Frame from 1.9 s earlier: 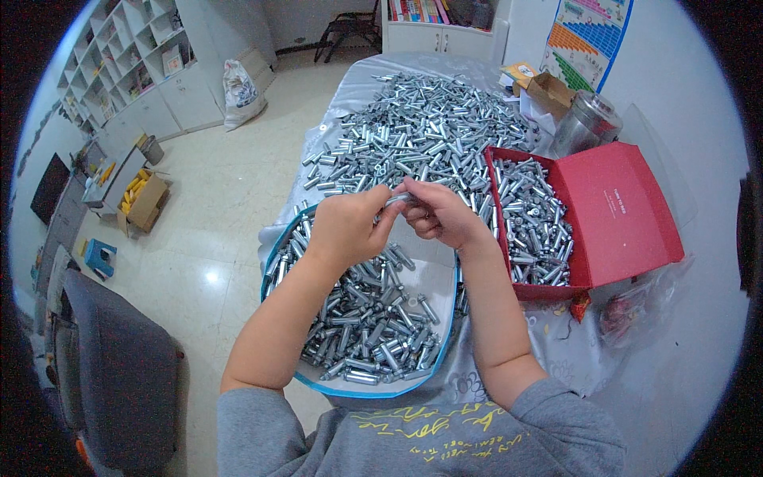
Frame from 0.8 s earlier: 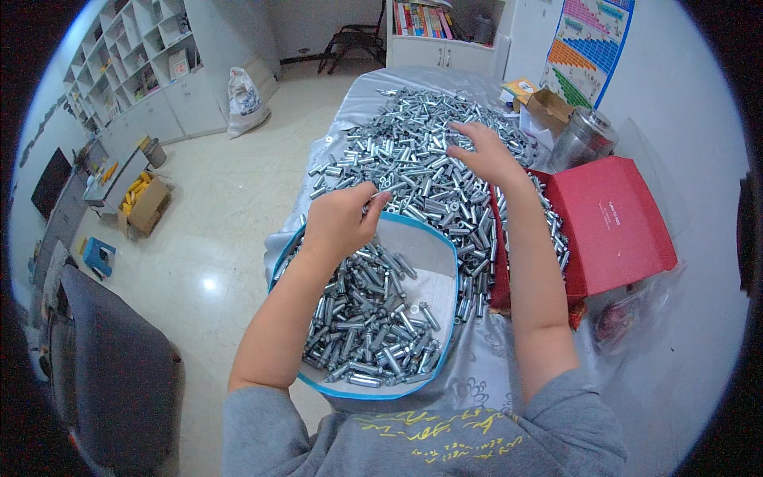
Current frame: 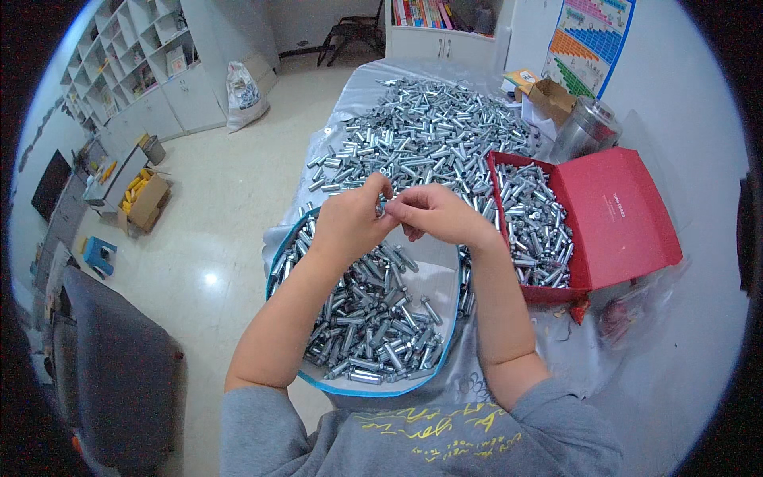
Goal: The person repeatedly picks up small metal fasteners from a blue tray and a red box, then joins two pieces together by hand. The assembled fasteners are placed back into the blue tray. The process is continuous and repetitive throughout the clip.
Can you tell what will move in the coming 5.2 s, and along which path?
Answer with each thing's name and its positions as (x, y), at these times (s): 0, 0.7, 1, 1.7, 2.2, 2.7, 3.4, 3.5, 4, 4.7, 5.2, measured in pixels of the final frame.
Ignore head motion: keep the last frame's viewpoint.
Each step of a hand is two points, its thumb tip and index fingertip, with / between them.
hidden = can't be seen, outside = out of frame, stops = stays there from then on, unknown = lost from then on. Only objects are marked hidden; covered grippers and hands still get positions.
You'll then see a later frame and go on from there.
silver metal expansion bolt: (385, 205) (388, 207) (398, 189) (401, 190) (407, 196) (406, 193) (408, 195) (405, 196) (405, 199) (407, 195) (410, 201)
left hand: (394, 211)/(384, 194) (390, 215)/(384, 189) (398, 200)/(389, 193) (403, 200)/(385, 201) (403, 205)/(389, 205) (402, 203)/(388, 203) (404, 206)/(390, 202) (401, 207)/(388, 202) (402, 208)/(388, 207) stops
right hand: (388, 208)/(393, 222) (381, 218)/(384, 205) (417, 187)/(410, 175) (423, 180)/(412, 181) (425, 174)/(416, 181) (416, 182)/(406, 179) (422, 178)/(413, 175) (422, 190)/(408, 187) (426, 184)/(413, 183) (420, 183)/(411, 192) (423, 200)/(411, 204)

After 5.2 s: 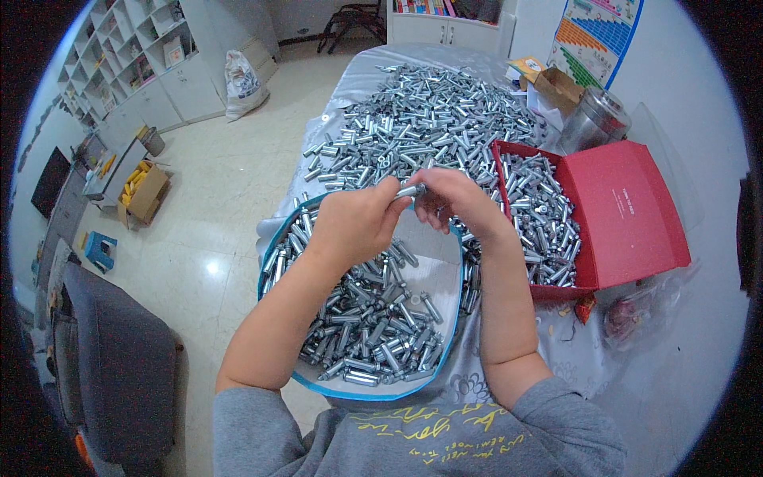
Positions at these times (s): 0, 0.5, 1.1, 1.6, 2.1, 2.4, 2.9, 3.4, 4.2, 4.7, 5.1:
silver metal expansion bolt: (409, 192) (410, 192) (400, 190) (405, 190) (389, 186) hidden hidden hidden hidden hidden hidden
left hand: (405, 202)/(388, 201) (407, 204)/(390, 202) (402, 199)/(385, 198) (405, 200)/(384, 203) (394, 190)/(382, 190) (391, 187)/(373, 195) (402, 196)/(380, 193) (402, 187)/(382, 182) (346, 147)/(381, 178) (355, 152)/(375, 183) (368, 157)/(378, 185)
right hand: (423, 191)/(411, 195) (423, 189)/(409, 185) (405, 174)/(403, 196) (435, 157)/(449, 188) (382, 174)/(397, 201) (446, 125)/(447, 134) (440, 132)/(440, 133) (397, 199)/(388, 206) (364, 218)/(361, 203) (394, 245)/(395, 236) (397, 288)/(392, 278)

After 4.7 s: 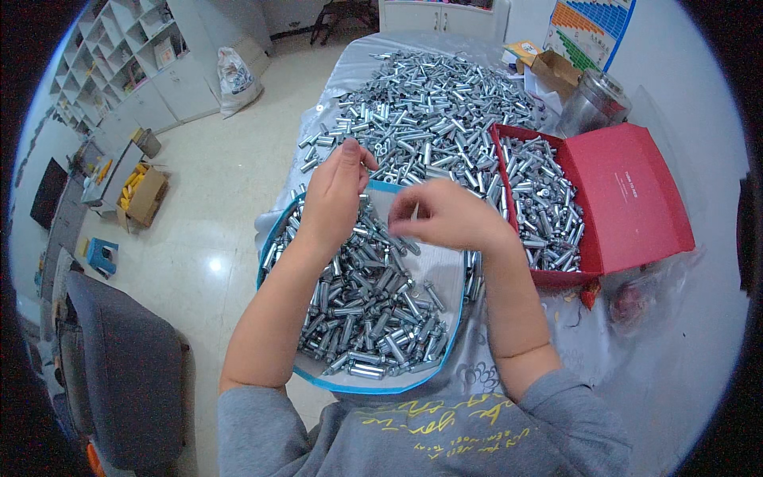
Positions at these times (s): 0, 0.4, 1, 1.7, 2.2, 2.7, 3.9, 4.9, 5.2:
silver metal expansion bolt: hidden hidden (388, 156) (398, 172) (393, 165) (405, 169) (406, 180) (406, 179) (394, 183)
left hand: (351, 140)/(373, 171) (365, 145)/(377, 173) (387, 162)/(387, 177) (402, 180)/(393, 172) (388, 170)/(379, 170) (392, 179)/(388, 173) (399, 189)/(395, 179) (402, 190)/(388, 188) (400, 187)/(388, 182)
right hand: (395, 234)/(396, 225) (400, 278)/(394, 268) (394, 163)/(393, 154) (404, 160)/(413, 167) (420, 168)/(404, 157) (421, 166)/(413, 152) (415, 167)/(407, 165) (440, 141)/(444, 150) (395, 163)/(393, 180)

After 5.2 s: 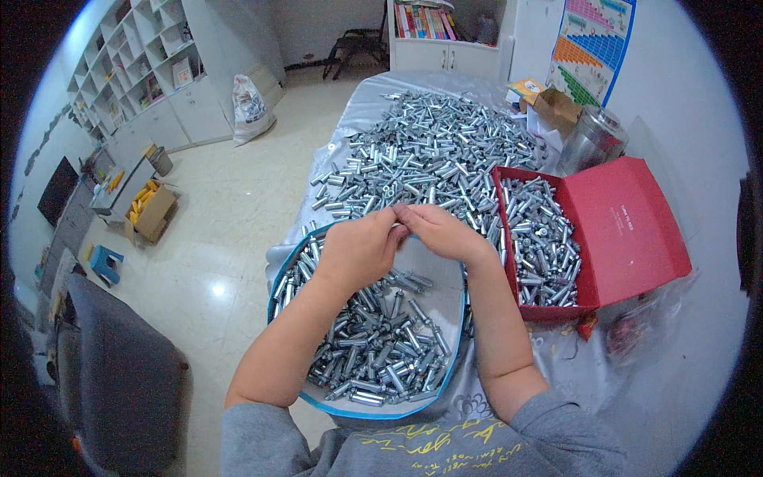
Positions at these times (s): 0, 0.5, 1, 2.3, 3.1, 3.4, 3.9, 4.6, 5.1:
silver metal expansion bolt: hidden hidden hidden (392, 211) (402, 221) (407, 224) (400, 215) stops
left hand: (404, 229)/(393, 224) (395, 218)/(374, 227) (393, 223)/(384, 217) (395, 222)/(398, 179) (406, 228)/(385, 232) (408, 231)/(388, 234) (400, 223)/(384, 224) stops
right hand: (400, 206)/(398, 221) (437, 189)/(441, 179) (438, 187)/(445, 163) (397, 212)/(393, 211) (408, 199)/(412, 212) (414, 208)/(409, 215) (408, 201)/(399, 210) stops

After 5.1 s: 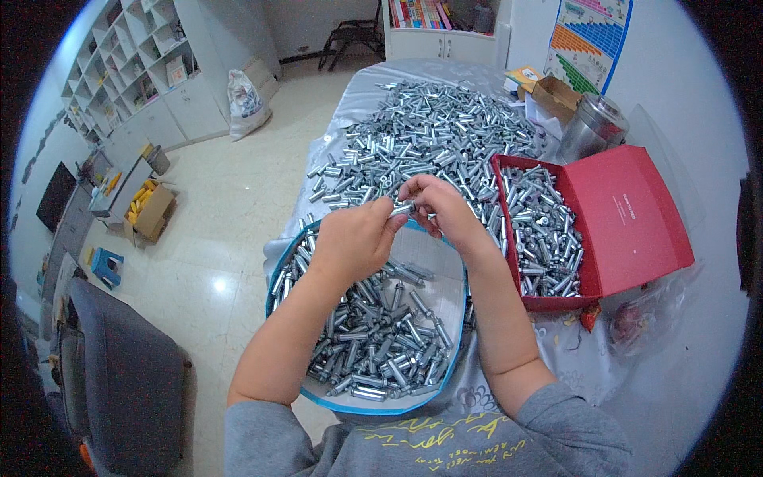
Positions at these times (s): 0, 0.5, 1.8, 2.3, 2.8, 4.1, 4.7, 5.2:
left hand: (402, 218)/(383, 220) (401, 219)/(384, 221) (402, 221)/(381, 225) (401, 221)/(381, 224) (393, 216)/(373, 218) (385, 213)/(373, 213) (390, 210)/(377, 211) (391, 201)/(382, 212)
right hand: (410, 196)/(398, 206) (414, 202)/(399, 199) (432, 179)/(430, 184) (422, 196)/(416, 192) (407, 219)/(405, 205) (405, 262)/(408, 243) (408, 293)/(421, 288) (402, 212)/(402, 220)

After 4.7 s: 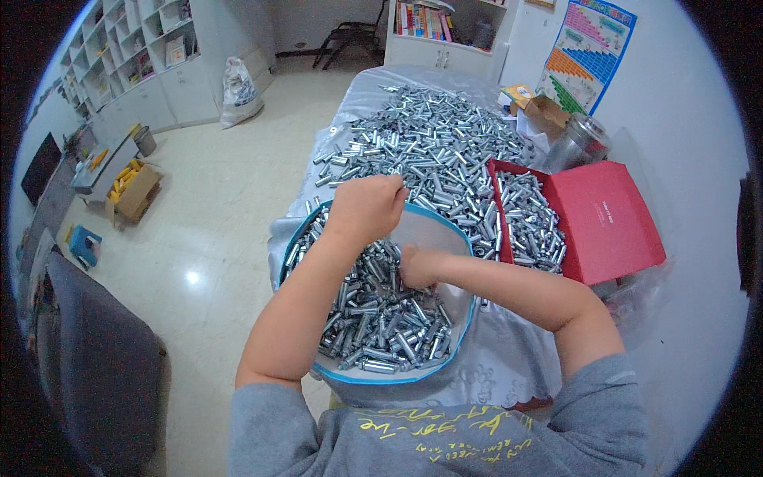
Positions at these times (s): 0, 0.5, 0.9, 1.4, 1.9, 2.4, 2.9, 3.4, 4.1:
silver metal expansion bolt: hidden (445, 222) (424, 192) (404, 196) (404, 179) (412, 190) (421, 189) (418, 193) (416, 186)
left hand: (404, 194)/(390, 195) (408, 184)/(395, 195) (421, 201)/(419, 209) (399, 170)/(406, 182) (381, 156)/(398, 165) (410, 197)/(411, 178) (409, 200)/(415, 179) (409, 200)/(415, 179) (408, 196)/(415, 172)
right hand: (406, 278)/(416, 275) (415, 196)/(413, 204) (425, 167)/(421, 163) (407, 179)/(398, 216) (430, 172)/(422, 187) (420, 179)/(424, 199) (432, 175)/(420, 190) (426, 190)/(422, 194) (427, 181)/(422, 182)

